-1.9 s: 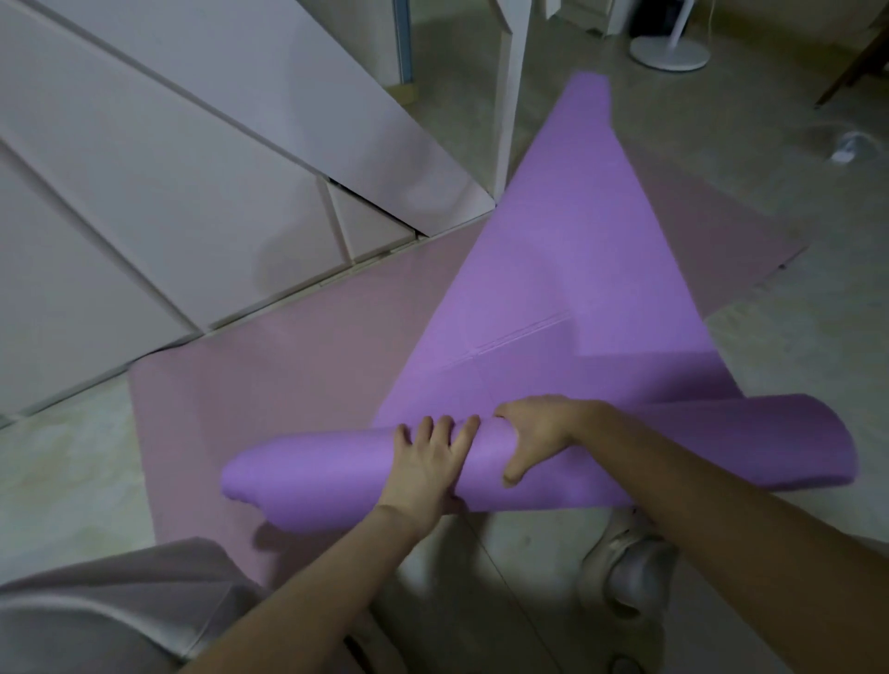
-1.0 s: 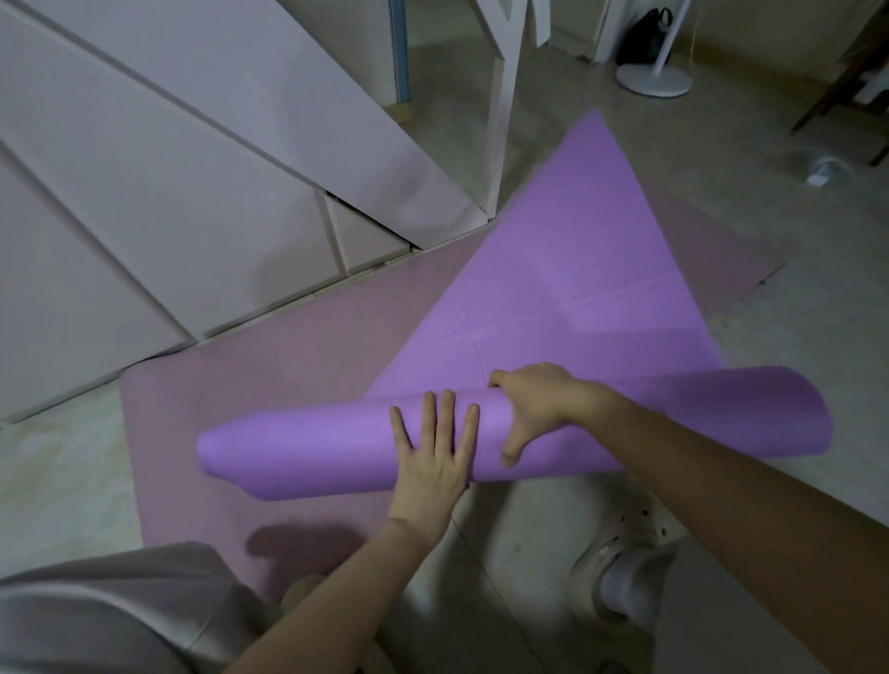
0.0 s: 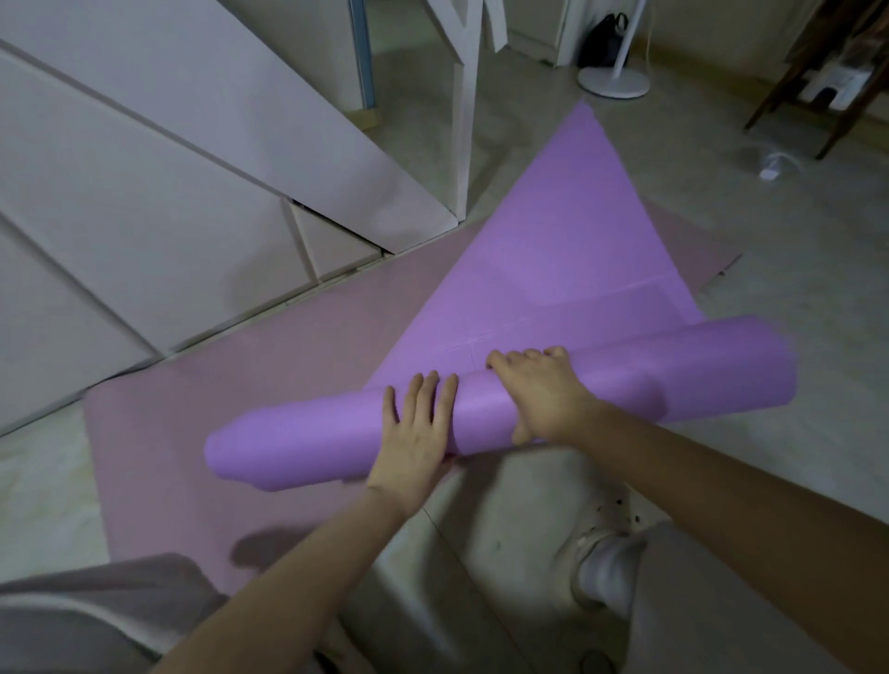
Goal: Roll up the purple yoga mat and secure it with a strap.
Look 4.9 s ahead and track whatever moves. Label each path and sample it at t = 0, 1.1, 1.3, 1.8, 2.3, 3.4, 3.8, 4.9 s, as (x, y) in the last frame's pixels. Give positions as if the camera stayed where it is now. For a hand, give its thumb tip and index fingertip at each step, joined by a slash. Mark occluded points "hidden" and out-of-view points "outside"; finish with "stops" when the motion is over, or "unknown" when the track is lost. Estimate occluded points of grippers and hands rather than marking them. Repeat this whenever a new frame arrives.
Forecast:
purple yoga mat: (514, 382) (547, 390) (549, 388) (562, 403) (586, 422) (555, 458) (530, 469) (398, 384)
left hand: (449, 473)/(440, 387) (475, 455)/(480, 364) (451, 484)/(460, 386) (442, 476)/(482, 384) (493, 466)/(527, 383) (436, 432)/(503, 390) (415, 467)/(484, 392) (409, 376)/(381, 371)
right hand: (509, 426)/(489, 354) (520, 447)/(509, 368) (520, 433)/(516, 354) (529, 448)/(535, 372) (568, 509)/(574, 432) (493, 476)/(539, 397) (484, 470)/(527, 412) (392, 450)/(442, 373)

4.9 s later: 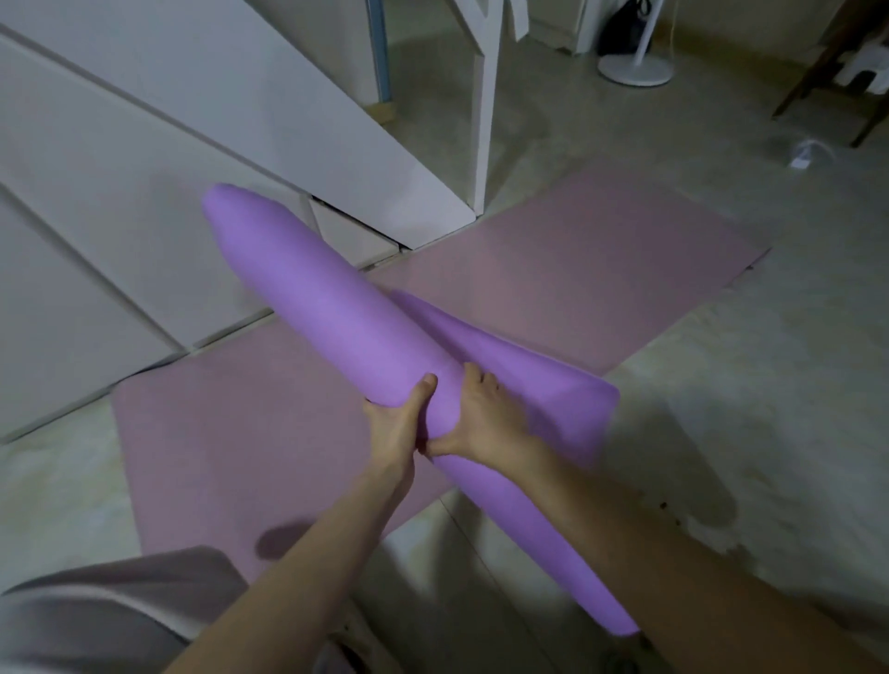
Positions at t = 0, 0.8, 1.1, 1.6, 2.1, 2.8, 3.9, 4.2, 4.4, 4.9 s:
purple yoga mat: (424, 382) (457, 448) (451, 447) (452, 454) (442, 458) (455, 459) (451, 461) (460, 463) (462, 476) (455, 460)
left hand: (436, 376)/(406, 370) (388, 503)/(441, 412) (404, 516)/(436, 416) (402, 510)/(440, 416) (379, 503)/(426, 411) (384, 507)/(433, 409) (431, 472)/(479, 390) (398, 524)/(446, 418) (395, 494)/(456, 404) (395, 475)/(445, 388)
right hand: (419, 449)/(467, 372) (468, 476)/(453, 440) (470, 504)/(473, 403) (473, 494)/(483, 407) (449, 483)/(450, 428) (474, 489)/(495, 411) (484, 492)/(499, 402) (488, 476)/(512, 409) (476, 493)/(482, 444) (454, 475)/(491, 398)

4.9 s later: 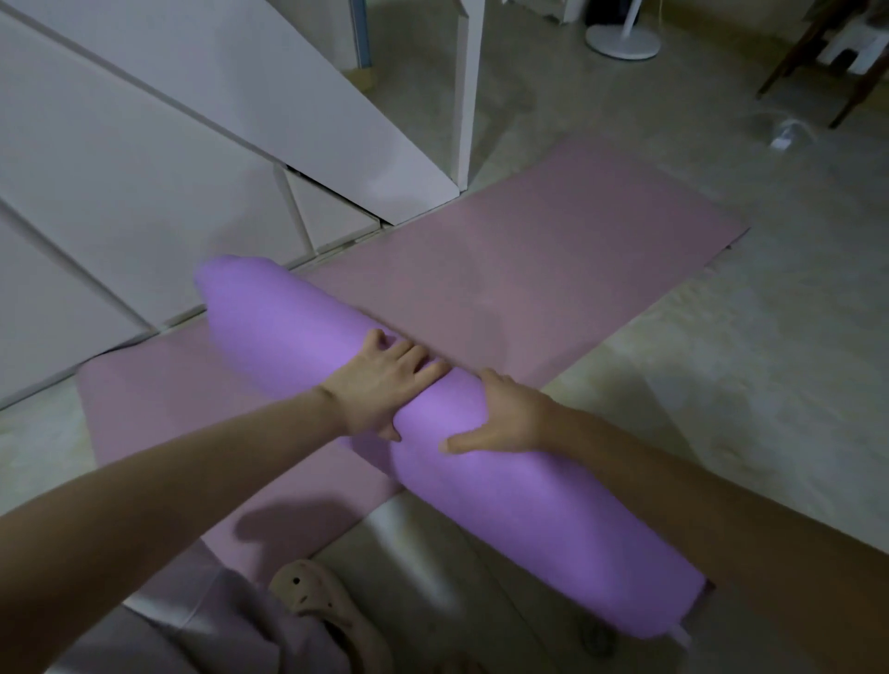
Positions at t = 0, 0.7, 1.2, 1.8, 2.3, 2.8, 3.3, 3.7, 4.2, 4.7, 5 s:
purple yoga mat: (438, 438) (458, 473) (444, 461) (453, 476) (453, 439) (478, 479) (465, 440) (453, 413) (431, 343) (424, 279) (343, 267)
left hand: (376, 454)/(427, 366) (373, 520)/(424, 413) (382, 472)/(429, 396) (399, 498)/(443, 413) (377, 451)/(449, 379) (390, 460)/(441, 393) (398, 443)/(416, 387) (447, 368)/(388, 349) (448, 365)/(388, 311) (420, 407)/(390, 329) (356, 398)/(329, 341)
right hand: (436, 453)/(473, 375) (456, 466)/(492, 420) (435, 448)/(449, 429) (468, 498)/(491, 421) (476, 454)/(466, 437) (428, 473)/(481, 402) (456, 447)/(474, 415) (451, 432)/(461, 399) (448, 433)/(448, 345) (436, 345)/(472, 314) (392, 386)/(423, 305)

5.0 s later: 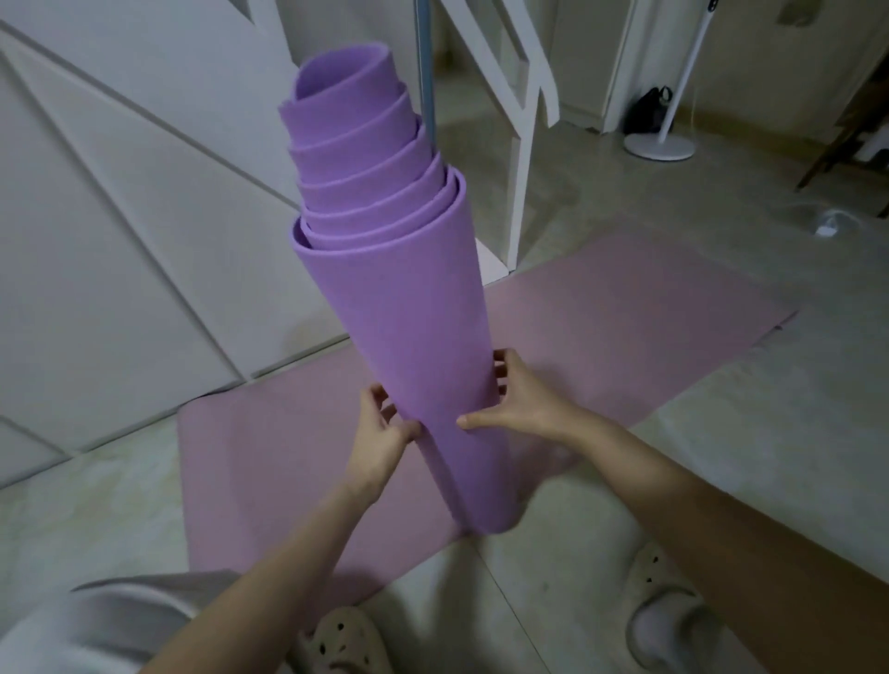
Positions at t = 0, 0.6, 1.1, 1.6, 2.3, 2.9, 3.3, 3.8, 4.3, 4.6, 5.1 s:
purple yoga mat: (424, 327) (412, 378) (393, 370) (391, 370) stops
left hand: (427, 429)/(406, 384) (371, 403)/(376, 347) (325, 247)/(334, 266) (335, 245)/(340, 259) (342, 251)/(348, 228) (349, 242)/(351, 237) (355, 260)/(344, 248) (344, 249)/(335, 259) (340, 263)/(343, 248) (325, 254)/(342, 265) (326, 316)/(328, 335)
right hand: (456, 422)/(482, 361) (470, 386)/(452, 347) (418, 260)/(412, 287) (412, 212)/(413, 257) (396, 232)/(410, 206) (415, 231)/(413, 236) (396, 242)/(412, 238) (408, 262)/(413, 254) (394, 267)/(405, 245) (399, 281)/(408, 258) (415, 278)/(415, 258)

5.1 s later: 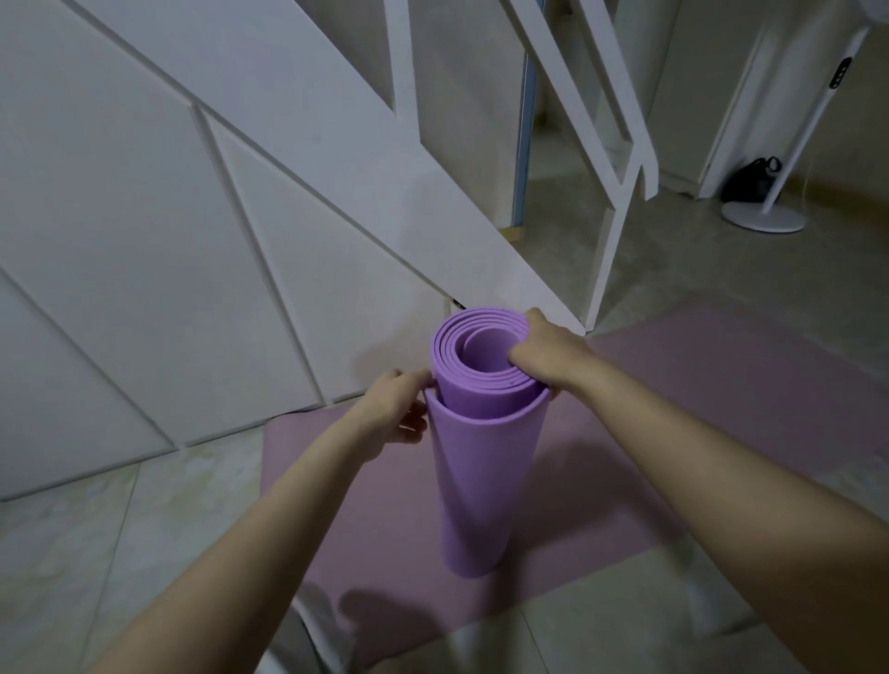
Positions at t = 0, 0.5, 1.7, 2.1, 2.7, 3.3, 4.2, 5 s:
purple yoga mat: (483, 445) (470, 454) (409, 511) (383, 546) (125, 597) outside outside outside
left hand: (434, 381)/(435, 398) (394, 375)/(399, 383) (345, 436)/(358, 388) (306, 484)/(289, 473) (40, 586)/outside outside outside outside
right hand: (517, 355)/(516, 335) (519, 366)/(502, 347) (383, 456)/(367, 397) (341, 464)/(325, 438) (118, 529)/(68, 485) outside outside outside

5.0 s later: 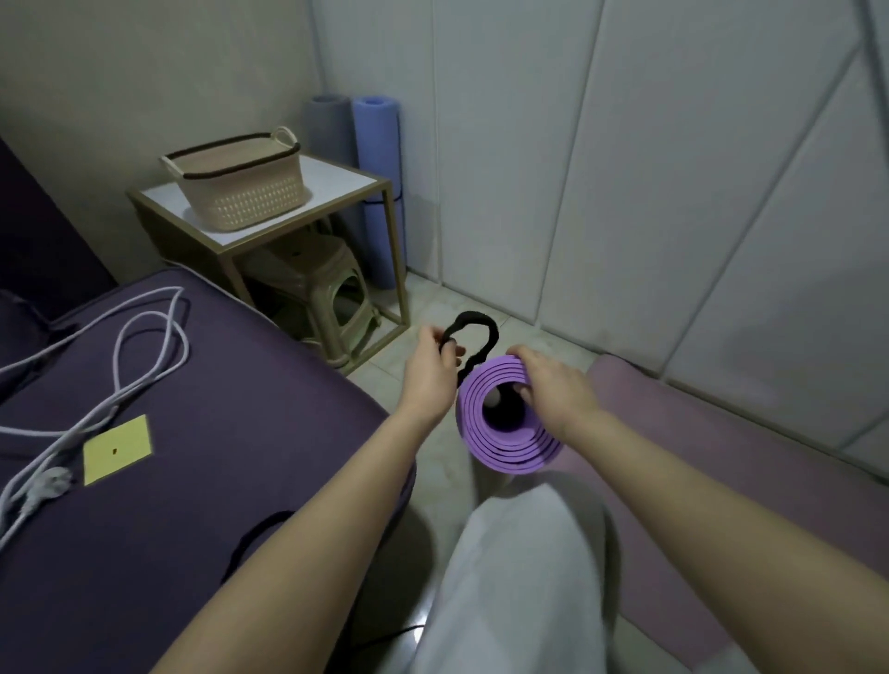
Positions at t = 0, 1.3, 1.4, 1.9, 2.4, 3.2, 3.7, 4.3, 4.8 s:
purple yoga mat: (506, 414) (521, 388) (511, 385) (509, 388) (552, 382) (565, 349) (550, 335) (527, 344) (501, 345)
black elastic strap: (471, 333) (563, 332) (556, 335) (556, 345) (597, 344) (585, 289) (551, 273) (528, 262) (503, 236)
left hand: (449, 339)/(451, 341) (514, 360)/(535, 330) (504, 355)/(523, 323) (511, 356)/(531, 332) (561, 349)/(573, 326) (577, 290)/(561, 290) (524, 288)/(518, 289) (511, 325)/(488, 291) (485, 294)/(474, 265)
right hand: (518, 380)/(508, 346) (589, 327)/(604, 358) (583, 331)/(586, 362) (546, 346)/(552, 373) (568, 339)/(587, 349) (584, 307)/(588, 311) (565, 278)/(573, 284) (544, 261)/(564, 269) (540, 234)/(542, 261)

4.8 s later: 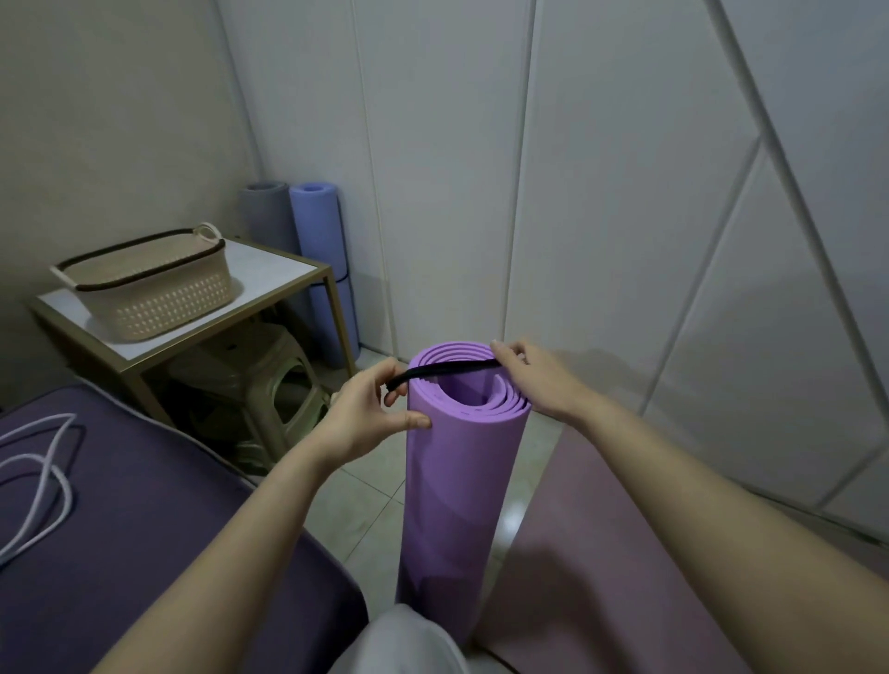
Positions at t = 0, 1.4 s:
black elastic strap: (444, 367) (468, 381)
left hand: (432, 420)/(416, 391) (421, 386)/(438, 379)
right hand: (490, 341)/(495, 367) (484, 396)/(509, 393)

